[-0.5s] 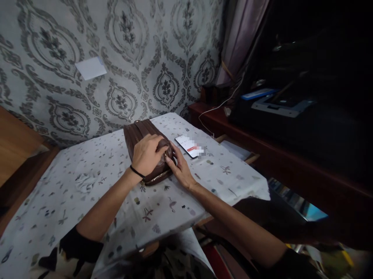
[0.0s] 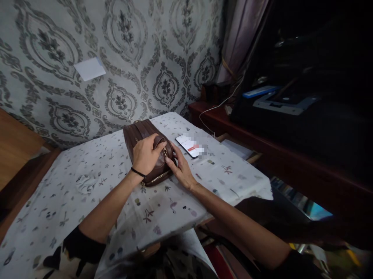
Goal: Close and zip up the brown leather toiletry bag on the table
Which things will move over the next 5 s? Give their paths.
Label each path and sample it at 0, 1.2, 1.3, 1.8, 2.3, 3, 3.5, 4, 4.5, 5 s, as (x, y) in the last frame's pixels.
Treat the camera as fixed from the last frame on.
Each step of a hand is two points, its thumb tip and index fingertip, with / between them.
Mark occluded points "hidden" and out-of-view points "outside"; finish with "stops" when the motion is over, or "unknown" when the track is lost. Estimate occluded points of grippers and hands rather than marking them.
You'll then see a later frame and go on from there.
left hand: (163, 142)/(160, 146) (164, 145)/(162, 149) (164, 145)/(162, 149) (158, 157)/(166, 151) (164, 148)/(163, 151) (164, 147)/(161, 153) (165, 152)/(166, 153) (165, 157)/(169, 156) stops

